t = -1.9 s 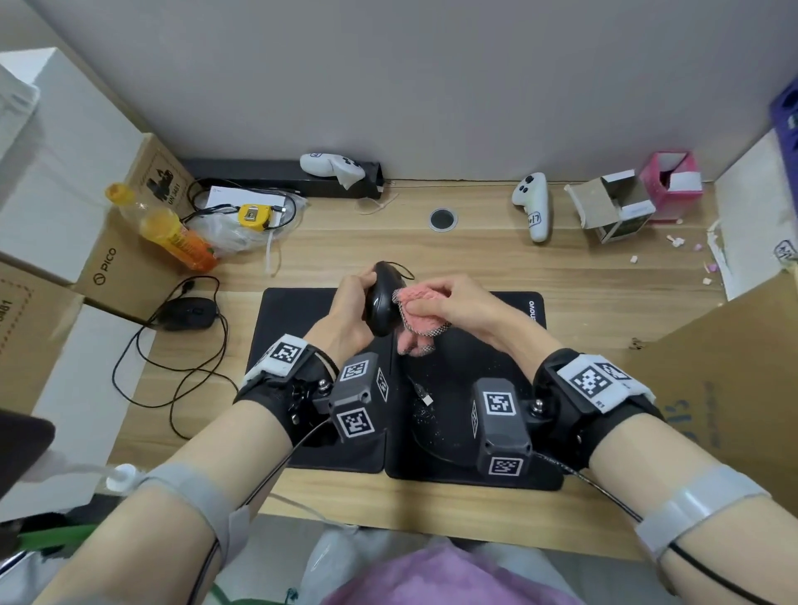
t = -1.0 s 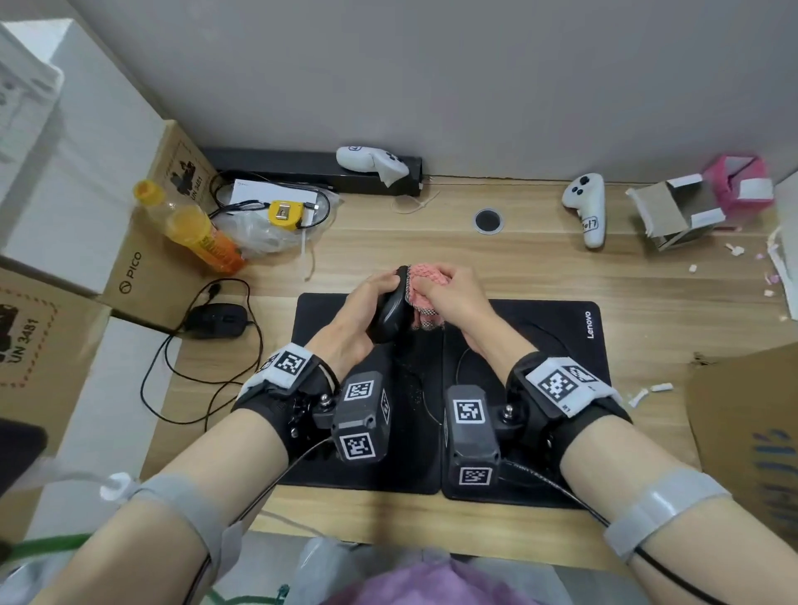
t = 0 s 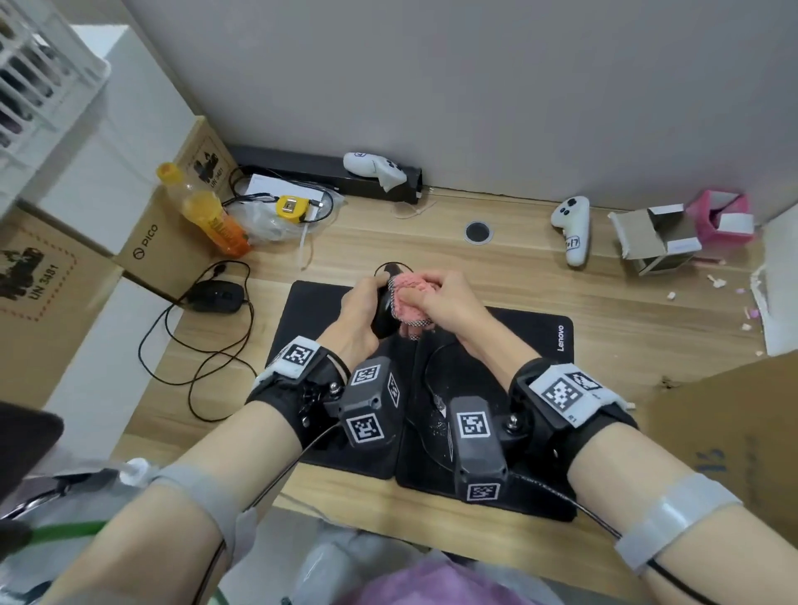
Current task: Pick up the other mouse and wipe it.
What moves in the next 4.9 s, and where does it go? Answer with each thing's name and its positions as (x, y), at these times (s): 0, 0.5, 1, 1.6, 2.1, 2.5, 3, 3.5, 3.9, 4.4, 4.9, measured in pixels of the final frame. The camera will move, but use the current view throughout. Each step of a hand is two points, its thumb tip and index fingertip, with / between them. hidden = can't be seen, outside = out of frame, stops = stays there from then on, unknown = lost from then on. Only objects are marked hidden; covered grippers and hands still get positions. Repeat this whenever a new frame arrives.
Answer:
black wired mouse: (388, 303) (396, 315) (410, 311) (387, 290) (377, 287) (398, 300) (388, 294) (378, 297) (396, 285) (410, 302) (372, 272)
pink cleaning cloth: (413, 302) (427, 309) (441, 276) (433, 322) (414, 285) (441, 271) (435, 299) (409, 293) (437, 305) (429, 265) (390, 321)
left hand: (394, 279)/(399, 289) (402, 291)/(417, 300) (412, 284)/(423, 293) (378, 269)/(397, 277) (368, 263)/(399, 270) (392, 273)/(415, 274) (382, 267)/(400, 268) (375, 270)/(399, 278) (390, 262)/(409, 271) (411, 277)/(411, 282) (374, 254)/(369, 266)
right hand: (398, 293)/(399, 283) (419, 300)/(417, 291) (426, 270)/(425, 260) (419, 319)/(412, 304) (403, 281)/(397, 265) (434, 259)/(425, 248) (435, 285)/(422, 276) (405, 288)/(389, 270) (439, 294)/(427, 280) (419, 257)/(415, 241) (378, 324)/(367, 311)

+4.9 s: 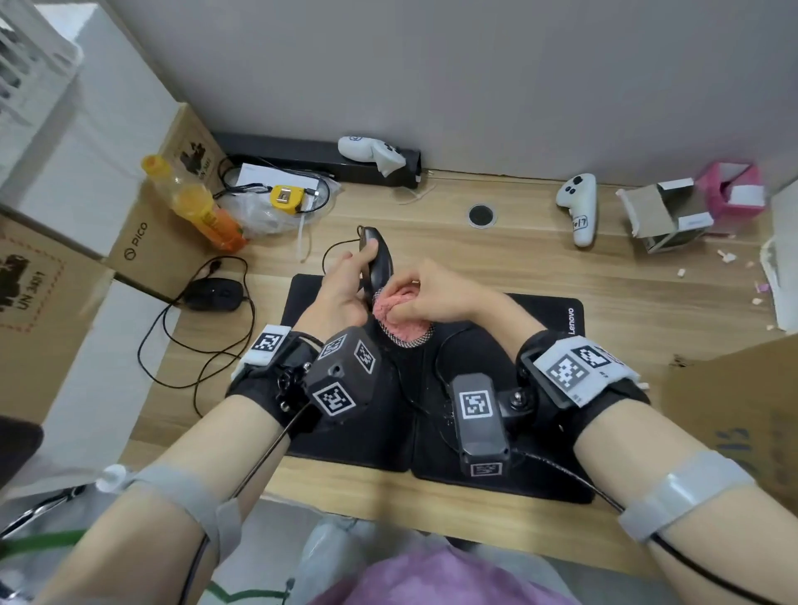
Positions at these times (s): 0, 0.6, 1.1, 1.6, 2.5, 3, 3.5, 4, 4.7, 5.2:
black wired mouse: (377, 263) (357, 263) (403, 292) (399, 295) (409, 270) (413, 294) (389, 266) (394, 261) (376, 276) (392, 253)
pink cleaning cloth: (400, 314) (382, 265) (428, 262) (429, 264) (439, 290) (441, 249) (414, 276) (428, 288) (393, 264) (444, 319)
left hand: (379, 244)/(373, 257) (357, 230)/(354, 243) (410, 261)/(397, 258) (407, 270)/(376, 264) (409, 240)/(410, 258) (418, 269)/(404, 256) (391, 237)/(400, 250) (392, 238)/(412, 258) (373, 245)/(378, 251) (378, 232)/(403, 240)
right hand: (388, 317)/(376, 305) (370, 259)/(362, 242) (416, 254)/(406, 242) (418, 255)/(409, 244) (431, 281)/(419, 270) (431, 239)/(431, 249) (404, 269)/(395, 251) (416, 288)/(403, 274) (382, 256)/(371, 247) (436, 302)/(425, 298)

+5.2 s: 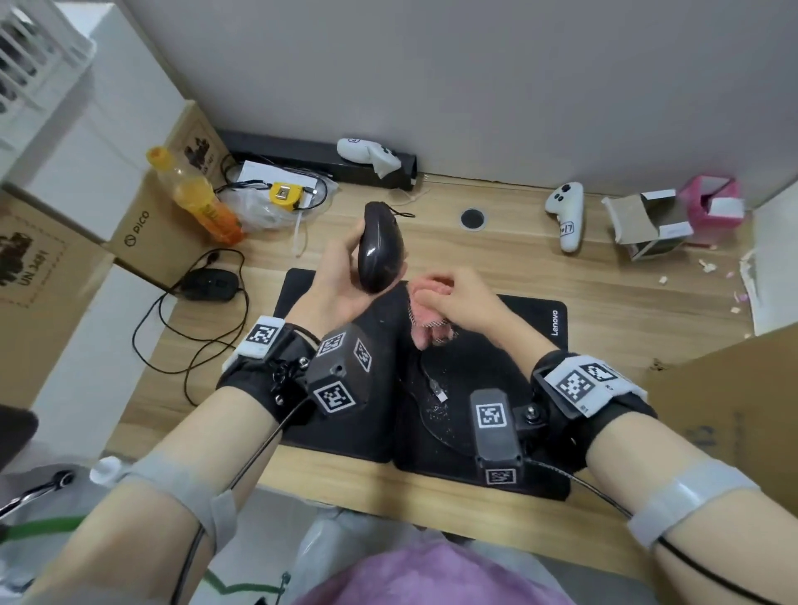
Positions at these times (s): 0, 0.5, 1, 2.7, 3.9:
black wired mouse: (380, 247) (386, 274) (360, 273) (364, 269) (380, 270)
pink cleaning cloth: (428, 312) (417, 241) (419, 302) (395, 299) (408, 297)
left hand: (367, 226)/(391, 235) (370, 226)/(413, 243) (327, 236)/(370, 255) (360, 273)/(362, 269) (362, 255)/(392, 269)
right hand: (420, 295)/(410, 291) (403, 232)/(401, 220) (408, 283)/(404, 274) (376, 298)/(382, 279) (394, 293)/(396, 271)

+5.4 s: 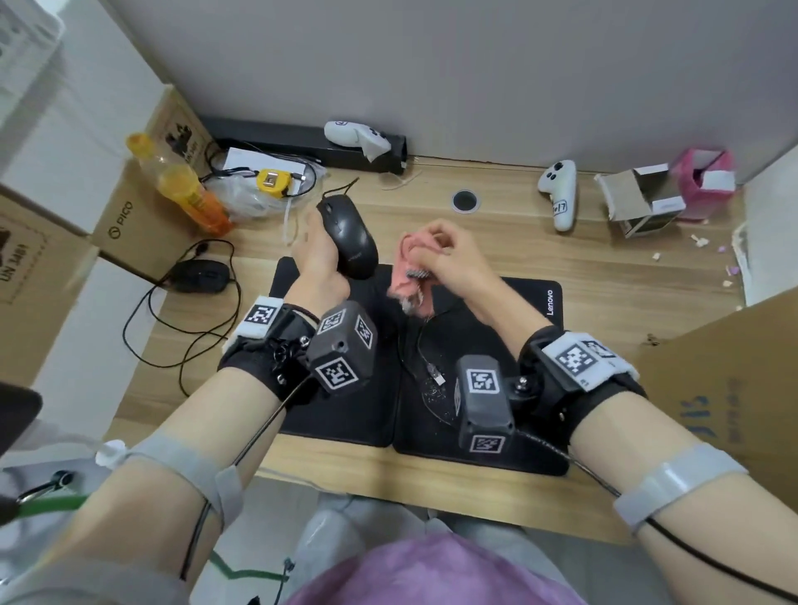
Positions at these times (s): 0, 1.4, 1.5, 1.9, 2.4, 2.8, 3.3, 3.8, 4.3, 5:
black wired mouse: (348, 237) (385, 262) (385, 266) (362, 270) (340, 262) (346, 268) (345, 256) (349, 258) (360, 274) (348, 254)
pink cleaning cloth: (414, 272) (408, 278) (409, 272) (421, 262) (380, 296) (379, 281) (383, 252) (373, 242) (363, 252) (374, 280)
left hand: (308, 191)/(333, 205) (366, 237)/(391, 245) (366, 239)/(391, 249) (335, 243)/(362, 251) (320, 240)/(356, 254) (331, 240)/(353, 250) (324, 225)/(360, 232) (341, 226)/(377, 228) (347, 231)/(379, 235) (336, 239)/(361, 249)
right hand: (403, 256)/(407, 244) (388, 261)/(407, 250) (393, 247)/(408, 242) (408, 238)/(413, 228) (368, 292)/(362, 274) (362, 259)/(377, 236) (361, 226)/(367, 216) (361, 247)/(358, 217) (340, 255)/(340, 237) (361, 283)/(348, 264)

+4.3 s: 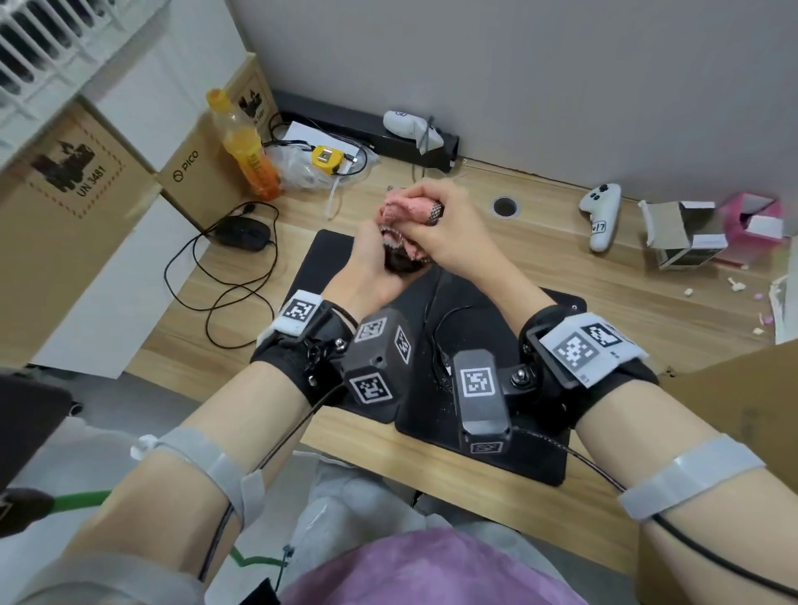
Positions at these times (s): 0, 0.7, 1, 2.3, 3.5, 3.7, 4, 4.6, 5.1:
black wired mouse: (400, 244) (392, 225) (393, 223) (407, 240) (413, 233) (407, 237) (410, 229) (413, 234) (387, 212)
pink cleaning cloth: (408, 222) (412, 251) (430, 214) (452, 242) (446, 230) (432, 230) (435, 226) (438, 223) (415, 253)
left hand: (395, 203)/(426, 211) (382, 211)/(405, 222) (389, 201)/(410, 207) (408, 198)/(425, 223) (417, 200)/(405, 192) (407, 200)/(401, 186) (402, 189)/(420, 210) (399, 193)/(400, 179) (373, 191)/(400, 204)
right hand: (387, 221)/(390, 203) (400, 252)/(392, 231) (419, 203)/(419, 188) (451, 229)/(431, 234) (442, 209)/(436, 202) (424, 207)/(417, 201) (437, 200)/(428, 187) (436, 198)/(422, 186) (409, 247)/(394, 228)

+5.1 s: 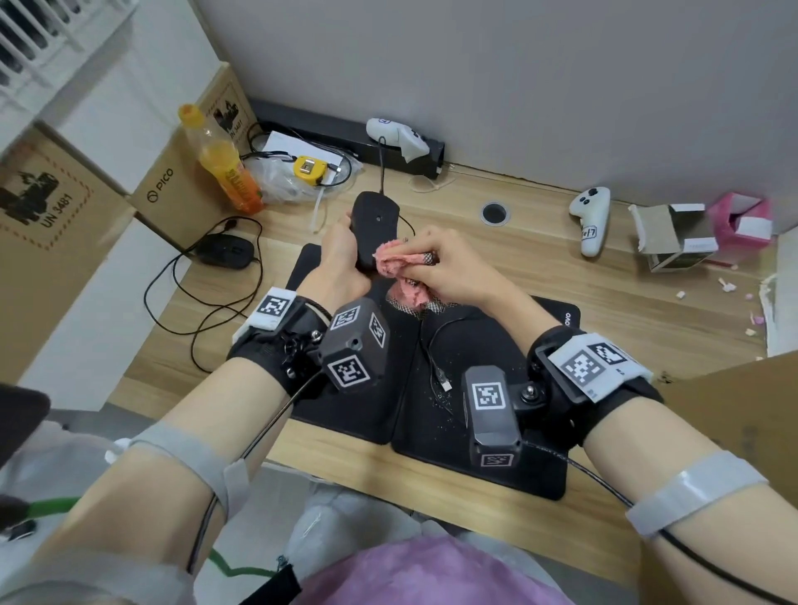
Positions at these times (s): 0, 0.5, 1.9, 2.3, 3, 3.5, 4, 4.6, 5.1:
black wired mouse: (374, 230) (377, 239) (406, 216) (411, 208) (386, 188) (405, 199) (415, 249) (395, 268) (321, 269)
pink cleaning cloth: (405, 274) (409, 266) (418, 271) (429, 260) (436, 232) (421, 246) (444, 267) (427, 271) (365, 277)
left hand: (359, 209)/(387, 221) (363, 218)/(393, 226) (416, 248)/(392, 189) (408, 243)/(378, 176) (393, 198)/(370, 161) (398, 209)/(385, 186) (427, 274)/(411, 227) (413, 298)/(400, 252) (322, 295)/(320, 253)
right hand: (399, 269)/(382, 250) (399, 255)/(382, 241) (434, 250)/(418, 241) (439, 252)/(422, 234) (433, 204)/(418, 200) (449, 213)/(428, 213) (448, 252)/(422, 246) (420, 256)/(413, 256) (375, 255)/(370, 250)

